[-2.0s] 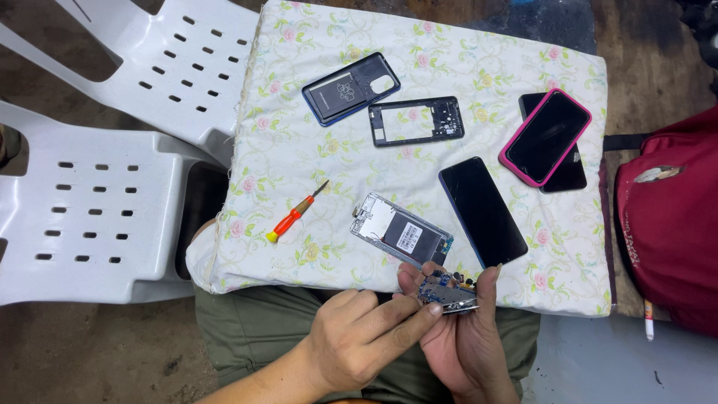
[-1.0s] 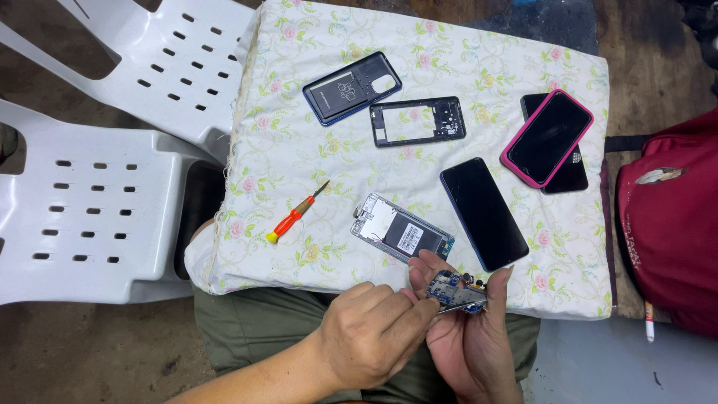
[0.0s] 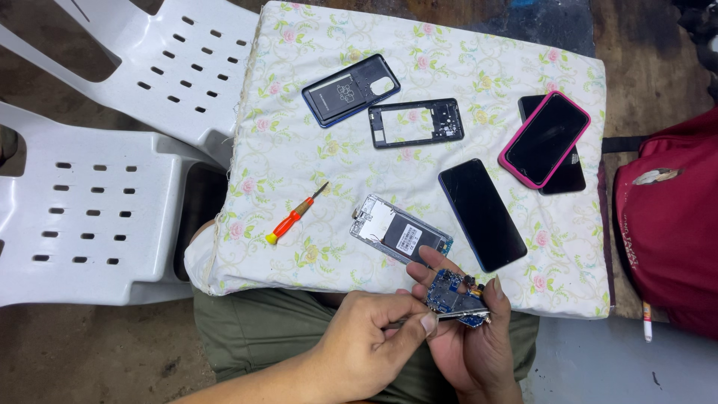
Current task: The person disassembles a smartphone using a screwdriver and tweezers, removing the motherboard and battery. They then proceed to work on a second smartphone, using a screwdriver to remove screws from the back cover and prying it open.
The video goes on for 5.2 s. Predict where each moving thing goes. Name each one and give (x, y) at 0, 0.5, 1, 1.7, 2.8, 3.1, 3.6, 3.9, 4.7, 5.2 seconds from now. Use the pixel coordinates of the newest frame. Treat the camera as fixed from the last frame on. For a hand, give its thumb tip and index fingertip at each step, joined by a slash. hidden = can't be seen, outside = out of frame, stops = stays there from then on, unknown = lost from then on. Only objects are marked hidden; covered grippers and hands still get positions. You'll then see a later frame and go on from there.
metal tweezers: (447, 315) (445, 304) (445, 302) (452, 316) (447, 315) (443, 316) (444, 299) (446, 299) (451, 316) (444, 315)
left hand: (429, 320)/(432, 324) (426, 316)/(424, 303) (420, 321)/(424, 301) (412, 330)/(428, 304) (427, 325)/(427, 308) (428, 325)/(424, 308) (428, 315)/(424, 295) (424, 319)/(426, 292) (420, 329)/(427, 309) (432, 324)/(416, 322)
right hand: (502, 276)/(427, 254) (500, 266)/(428, 254) (522, 294)/(438, 245) (475, 316)/(478, 254) (471, 316)/(470, 252) (470, 318)/(469, 252) (513, 307)/(475, 247) (514, 291)/(437, 261) (486, 307)/(445, 250) (478, 308)/(445, 244)

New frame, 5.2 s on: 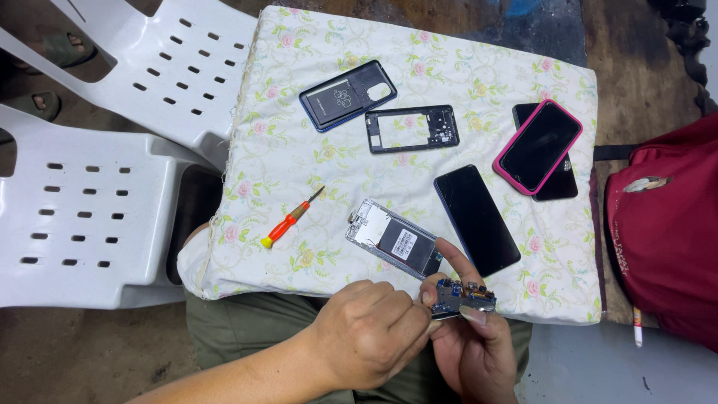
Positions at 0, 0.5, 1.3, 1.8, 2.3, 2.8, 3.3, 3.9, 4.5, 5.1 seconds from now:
blue phone motherboard: (463, 299) (462, 301) (451, 281) (430, 269) (433, 268) (445, 274) (436, 279) (428, 273) stops
metal tweezers: (442, 318) (438, 318) (420, 278) (392, 261) (350, 239) (313, 220) (320, 218) (310, 166) (314, 131) (325, 124)
small metal shield plate: hidden hidden (449, 266) (424, 254) (377, 224) (336, 199) (340, 199) (325, 151) (330, 126) (334, 117)
left hand: (430, 326)/(414, 324) (427, 327)/(417, 317) (409, 290)/(389, 299) (388, 263)/(376, 281) (377, 270)/(370, 274) (312, 227)/(305, 233) (321, 222)/(311, 230) (305, 180)/(300, 175) (313, 139)/(307, 126) (323, 130)/(318, 126)
right hand: (475, 311)/(442, 248) (471, 314)/(433, 251) (460, 295)/(449, 260) (441, 281)/(422, 265) (438, 280)/(427, 260) (444, 293)/(438, 266) (431, 297)/(426, 271) (424, 293)/(422, 267) stops

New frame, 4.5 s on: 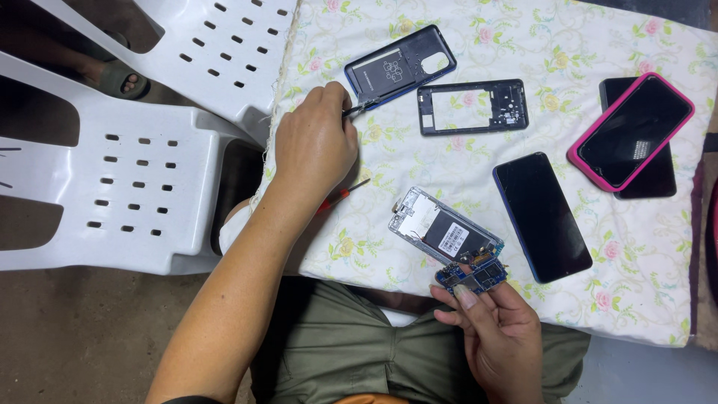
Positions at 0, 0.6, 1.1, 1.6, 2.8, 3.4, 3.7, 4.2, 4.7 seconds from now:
blue phone motherboard: (471, 274) (477, 277) (478, 276) (454, 286) (434, 306) (425, 307) (426, 305) (431, 305) (432, 306)
metal tweezers: (351, 110) (363, 101) (362, 103) (388, 285) (374, 300) (366, 273) (374, 256) (386, 257) (391, 255)
small metal shield plate: (369, 103) (373, 93) (374, 96) (407, 274) (388, 290) (382, 260) (390, 242) (403, 243) (409, 242)
left hand: (350, 119)/(344, 104) (361, 110)/(356, 105) (358, 108)/(356, 98) (424, 298)/(411, 280) (412, 317)/(397, 308) (410, 290)/(402, 273) (416, 279)/(410, 258) (426, 281)/(421, 257) (433, 280)/(427, 259)
right hand: (466, 294)/(464, 266) (471, 297)/(469, 269) (467, 301)/(469, 268) (441, 314)/(442, 275) (465, 319)/(460, 290) (451, 319)/(436, 305) (446, 327)/(430, 316) stops

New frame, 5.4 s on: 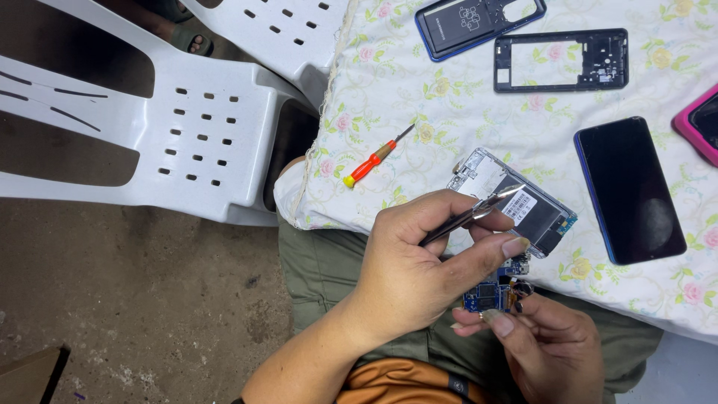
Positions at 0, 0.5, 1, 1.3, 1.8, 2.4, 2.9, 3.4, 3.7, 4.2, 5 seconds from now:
blue phone motherboard: (495, 285) (494, 286) (495, 286) (495, 286) (495, 286) (496, 288) (496, 289) (498, 290) (500, 289) (523, 285) (525, 283)
metal tweezers: (462, 219) (464, 220) (465, 220) (466, 221) (467, 221) (473, 220) (472, 222) (472, 224) (470, 224) (438, 246) (441, 248)
small metal shield plate: (486, 206) (487, 208) (488, 207) (491, 208) (492, 208) (497, 209) (495, 211) (494, 212) (491, 214) (454, 238) (458, 241)
left hand: (508, 249)/(501, 226) (511, 250)/(505, 226) (510, 250)/(505, 229) (509, 252)/(503, 232) (515, 252)/(508, 230) (516, 252)/(512, 231) (516, 252)/(513, 231) (512, 253)/(508, 236) (512, 256)/(506, 235) (487, 267)/(477, 248) (491, 268)/(483, 249)
right hand: (498, 318)/(486, 305) (496, 319)/(485, 313) (495, 321)/(484, 309) (494, 321)/(483, 311) (495, 321)/(482, 313) (494, 321)/(481, 307) (497, 323)/(485, 306) (500, 323)/(486, 306) (504, 324)/(489, 305) (555, 318)/(545, 298) (554, 313)/(548, 293)

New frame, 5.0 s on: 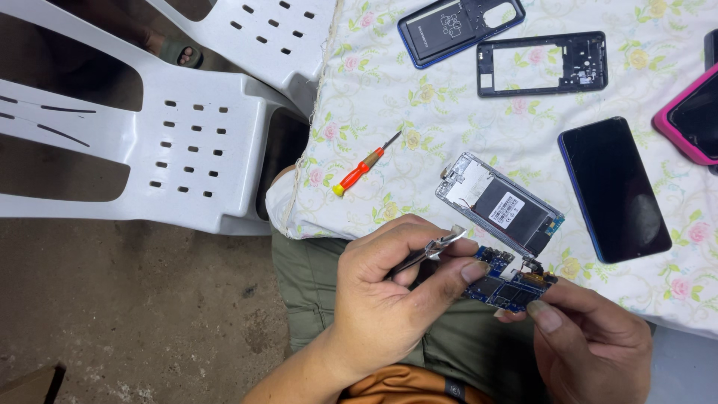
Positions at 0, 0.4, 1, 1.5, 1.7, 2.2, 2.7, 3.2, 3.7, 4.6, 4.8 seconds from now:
blue phone motherboard: (506, 285) (505, 283) (498, 280) (493, 274) (486, 265) (425, 100) (414, 57) stops
metal tweezers: (423, 254) (424, 253) (421, 252) (421, 246) (427, 235) (360, 74) (470, 261) (505, 303) (494, 318) (509, 313) (471, 203)
small metal shield plate: (439, 246) (438, 244) (436, 241) (439, 234) (445, 220) (377, 41) (514, 241) (543, 292) (527, 315) (533, 314) (527, 253)
left hand: (472, 272)/(464, 253) (475, 271)/(466, 252) (469, 269)/(461, 245) (466, 266)/(461, 234) (456, 252)/(457, 231) (400, 84)/(390, 79) (473, 269)/(475, 257) (501, 296)/(503, 294) (489, 323)/(489, 327) (522, 324)/(518, 308) (483, 220)/(483, 219)
right hand: (540, 311)/(533, 291) (542, 311)/(534, 290) (536, 307)/(534, 283) (535, 302)/(527, 279) (552, 292)/(525, 273) (575, 233)/(567, 221) (559, 258)/(556, 242) (534, 289)/(524, 275) (519, 312)/(524, 310) (533, 307)/(524, 297) (574, 280)/(572, 254)

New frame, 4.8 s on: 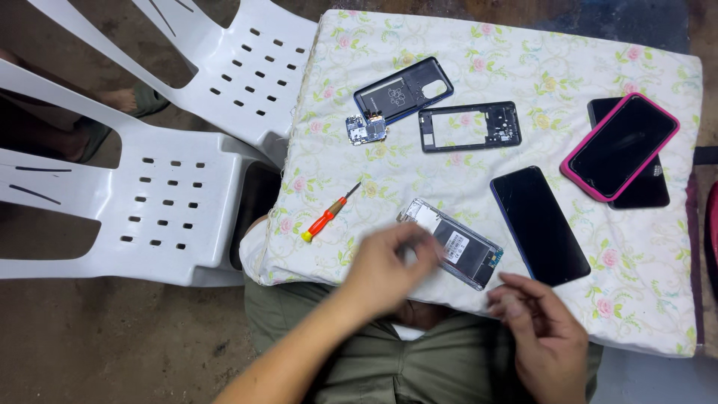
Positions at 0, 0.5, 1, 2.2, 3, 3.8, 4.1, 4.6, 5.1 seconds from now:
metal tweezers: (417, 240) (402, 69) (434, 210) (369, 208) (369, 208) (369, 208) (399, 210) (536, 216) (500, 167)
small metal shield plate: (461, 278) (439, 172) (421, 82) stops
silver phone chassis with barcode label: (452, 244) (452, 244) (452, 244) (453, 245) (473, 117) stops
blue smartphone with black screen: (540, 227) (540, 227) (553, 228) (545, 230) (607, 246) (503, 268) (532, 279) (650, 294) (683, 332)
left hand: (433, 255)/(434, 254) (422, 85)/(406, 83) (431, 236)/(419, 212) (444, 238)/(447, 220) (485, 187)/(480, 170) (397, 233)/(396, 207) (395, 217)/(392, 209) (531, 231)/(530, 220) (531, 238)/(523, 184)
right hand: (511, 303)/(507, 281) (510, 283)/(519, 274) (527, 257)/(567, 227) (516, 252)/(567, 226) (615, 273)/(615, 234) (609, 299)/(488, 260) (544, 334)/(537, 274) (677, 347)/(664, 318) outside

